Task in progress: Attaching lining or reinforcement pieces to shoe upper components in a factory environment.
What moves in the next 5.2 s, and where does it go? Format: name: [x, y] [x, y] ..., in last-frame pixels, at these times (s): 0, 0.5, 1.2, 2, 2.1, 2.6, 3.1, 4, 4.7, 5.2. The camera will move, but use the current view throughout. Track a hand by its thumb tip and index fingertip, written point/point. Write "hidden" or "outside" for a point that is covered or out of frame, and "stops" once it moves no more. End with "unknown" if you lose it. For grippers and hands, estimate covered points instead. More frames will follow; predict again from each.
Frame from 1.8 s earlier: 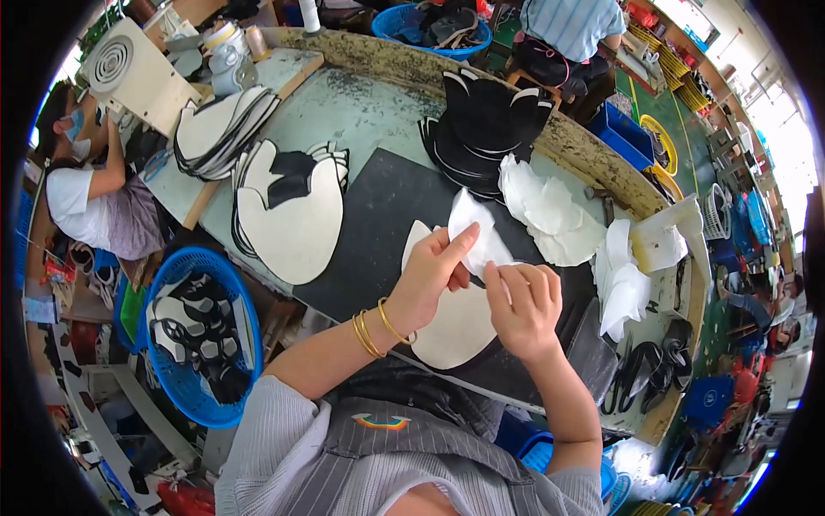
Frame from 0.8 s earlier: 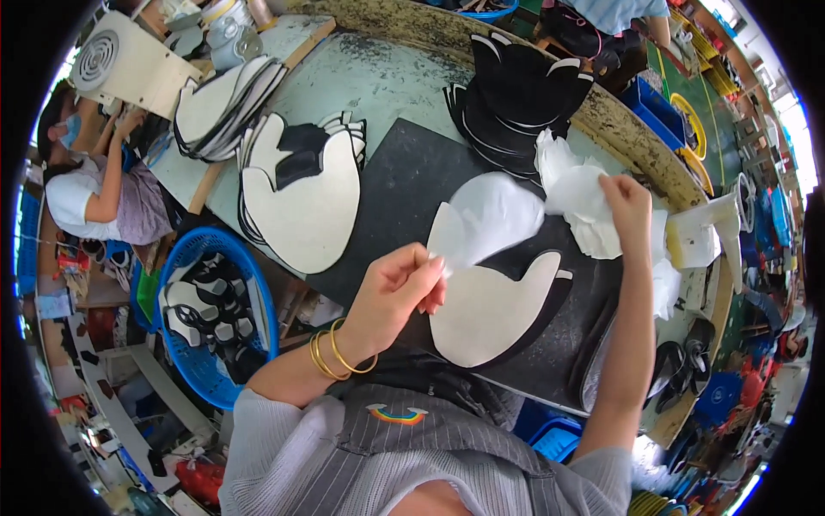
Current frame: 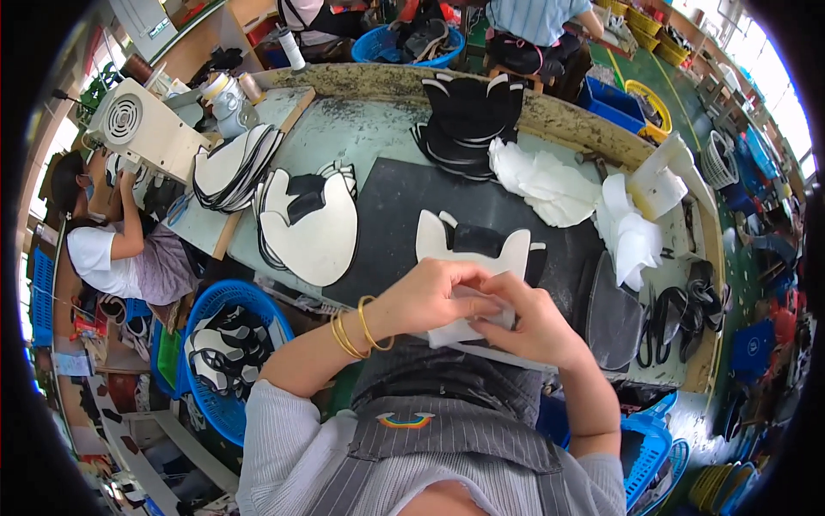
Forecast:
thin translucent white sheet: [467, 322] [492, 315] [481, 354] [473, 363] [477, 365] [457, 290] [472, 311] [477, 309] [471, 315] [471, 315]
white half-moon toe reinforcement: hidden hidden hidden hidden hidden hidden hidden [636, 246] [639, 251] [517, 268]
left hand: [491, 312]/[497, 284] [490, 304]/[497, 294] [473, 350]/[481, 343] [469, 352]/[477, 352] [469, 355]/[477, 354] [479, 329]/[487, 305] [446, 279]/[461, 285] [489, 367]/[485, 315] [542, 296]/[536, 278] [507, 219]/[513, 228]
right hand: [481, 329]/[488, 306] [510, 310]/[514, 292] [494, 345]/[503, 337] [505, 348]/[511, 340] [510, 350]/[517, 343] [499, 357]/[491, 335] [497, 299]/[488, 299] [514, 301]/[521, 304] [650, 276]/[649, 270] [548, 300]/[549, 288]

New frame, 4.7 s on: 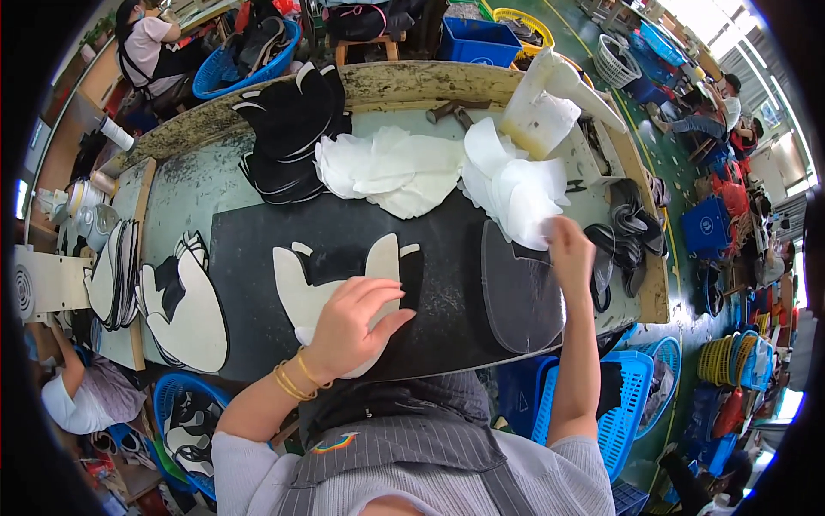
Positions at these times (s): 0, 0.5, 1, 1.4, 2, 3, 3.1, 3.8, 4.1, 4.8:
white half-moon toe reinforcement: [531, 209] [347, 319] [346, 348] [344, 343] stops
black fabric lining piece: [522, 294] [522, 294] [522, 294] [522, 294] [432, 287] [404, 294] [398, 311] [350, 301] [371, 389] [386, 388]
left hand: [409, 318]/[398, 297] [326, 257]/[344, 257] [322, 333]/[316, 321] [374, 391]/[367, 356] [450, 374]/[440, 336] [354, 341]/[368, 326] [348, 344]/[359, 343] [330, 337]/[352, 345] [324, 348]/[335, 349] [320, 364]/[368, 370]
right hand: [556, 228]/[554, 221] [415, 325]/[407, 316] [387, 335]/[382, 319] [474, 315]/[480, 300] [442, 325]/[444, 318] [399, 316]/[396, 311] [385, 324]/[384, 321] [356, 357]/[363, 346] [522, 363]/[520, 361] [423, 362]/[376, 355]

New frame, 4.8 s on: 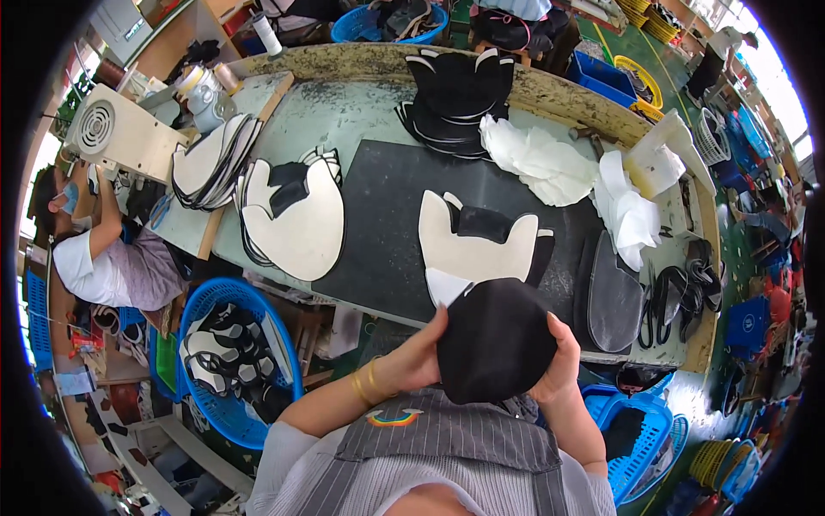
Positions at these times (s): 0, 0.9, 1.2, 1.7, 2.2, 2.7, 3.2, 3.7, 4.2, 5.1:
cream shoe upper with black tongue: [474, 257] [474, 257] [474, 257] [474, 257] [474, 257] [474, 257] [474, 257] [474, 257] [474, 233] hidden
cream shoe upper with black tongue: [299, 232] [299, 232] [299, 232] [299, 232] [299, 232] [299, 232] [299, 232] [299, 232] [299, 232] [440, 198]
black fabric lining piece: [496, 339] [475, 276] [483, 279] [478, 265] [478, 251] [475, 273] [477, 274] [477, 274] [474, 234] [454, 97]
left hand: [445, 299]/[487, 318] [439, 243]/[430, 228] [465, 269]/[459, 232] [488, 329]/[493, 307] [464, 319]/[458, 258] [434, 240]/[449, 222] [448, 275]/[450, 223] [445, 246]/[420, 227] [425, 246]/[416, 232] [420, 266]/[426, 237]
right hand: [551, 316]/[506, 303] [513, 278]/[516, 278] [515, 268]/[520, 277] [530, 250]/[535, 254] [503, 288]/[494, 272] [461, 288]/[449, 253] [481, 300]/[477, 258] [465, 352]/[462, 282] [529, 265]/[512, 224] [442, 215]/[439, 202]

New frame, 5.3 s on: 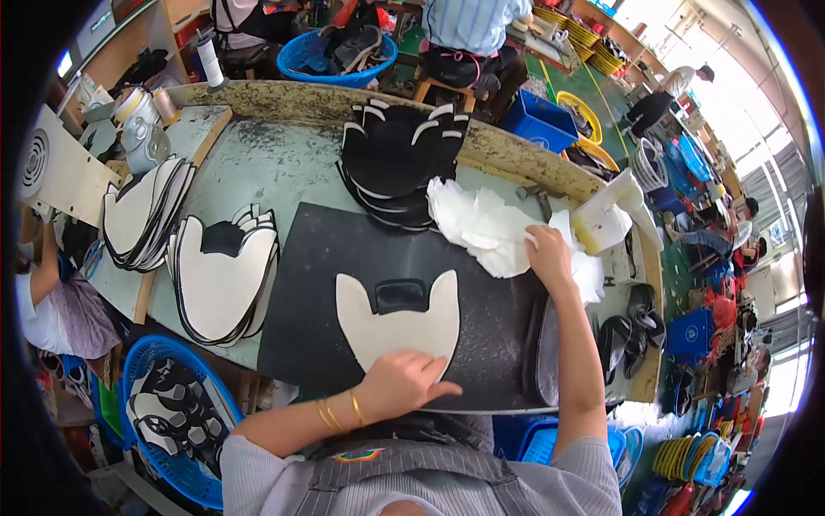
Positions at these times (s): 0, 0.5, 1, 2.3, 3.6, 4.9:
thin translucent white sheet: [503, 240] [502, 240] [481, 295] [464, 358] [435, 414] [412, 367]
left hand: [453, 387]/[438, 368] [492, 269]/[497, 272] [447, 305]/[456, 304] [476, 368]/[465, 367] [436, 400]/[439, 391] [381, 362]/[368, 349]
right hand: [529, 237]/[529, 231] [524, 269]/[520, 254] [456, 318]/[463, 303] [496, 350]/[495, 348] [454, 402]/[451, 392] [431, 364]/[433, 358]

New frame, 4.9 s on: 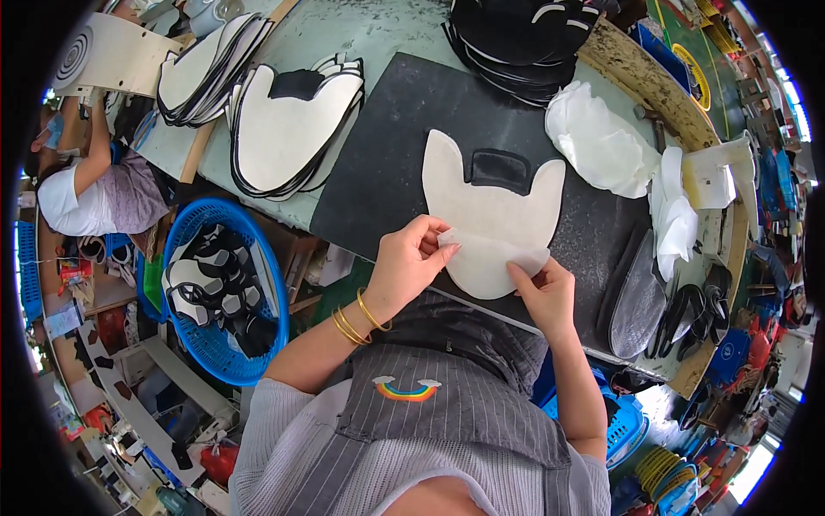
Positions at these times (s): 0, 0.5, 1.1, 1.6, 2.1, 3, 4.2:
white half-moon toe reinforcement: hidden hidden hidden hidden [687, 236] [752, 283] [578, 228]
white half-moon toe reinforcement: hidden hidden hidden hidden hidden [690, 228] [677, 206]
left hand: [457, 246]/[445, 229] [479, 323]/[488, 271] [470, 319]/[473, 279] [468, 317]/[472, 277] [504, 289]/[517, 249] [682, 249]/[662, 234] [551, 203]/[547, 207]
right hand: [511, 265]/[514, 258] [542, 258]/[558, 249] [475, 253]/[464, 234] [459, 219]/[457, 212] [517, 193]/[527, 190] [745, 319]/[740, 309] [688, 233]/[687, 230]

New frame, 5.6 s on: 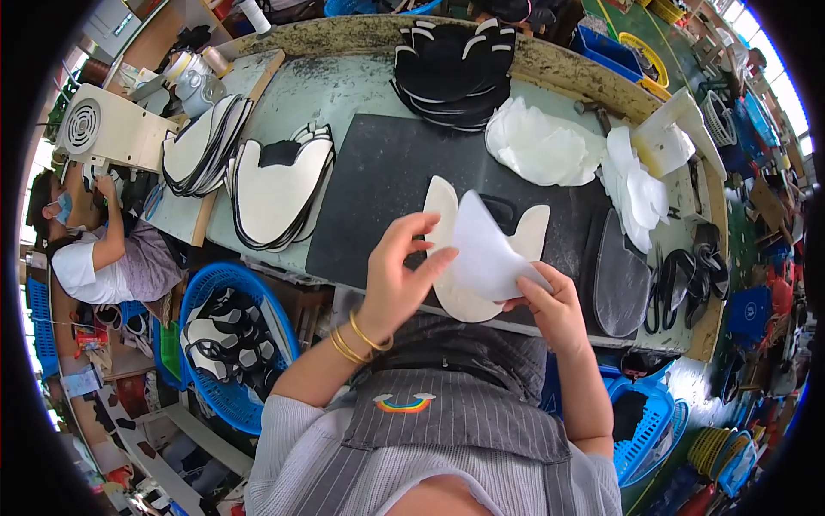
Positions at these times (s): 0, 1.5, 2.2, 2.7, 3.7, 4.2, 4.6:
white half-moon toe reinforcement: [487, 255] [488, 285] [449, 284] stops
black fabric lining piece: [621, 281] [621, 281] [571, 271] [550, 262] [485, 250] [492, 296] [520, 316]
clear plastic backing film: hidden hidden hidden hidden [532, 247] [569, 371] hidden
left hand: [452, 250]/[440, 224] [468, 324]/[484, 298] [570, 313]/[576, 303] [543, 267]/[554, 257] [536, 302]/[523, 301] [496, 232]/[497, 245] [510, 391]/[483, 376]
right hand: [521, 280]/[507, 272] [609, 304]/[612, 300] [581, 313]/[591, 304] [562, 272]/[564, 251] [554, 247]/[554, 252] [590, 388]/[591, 390] [577, 302]/[535, 286]

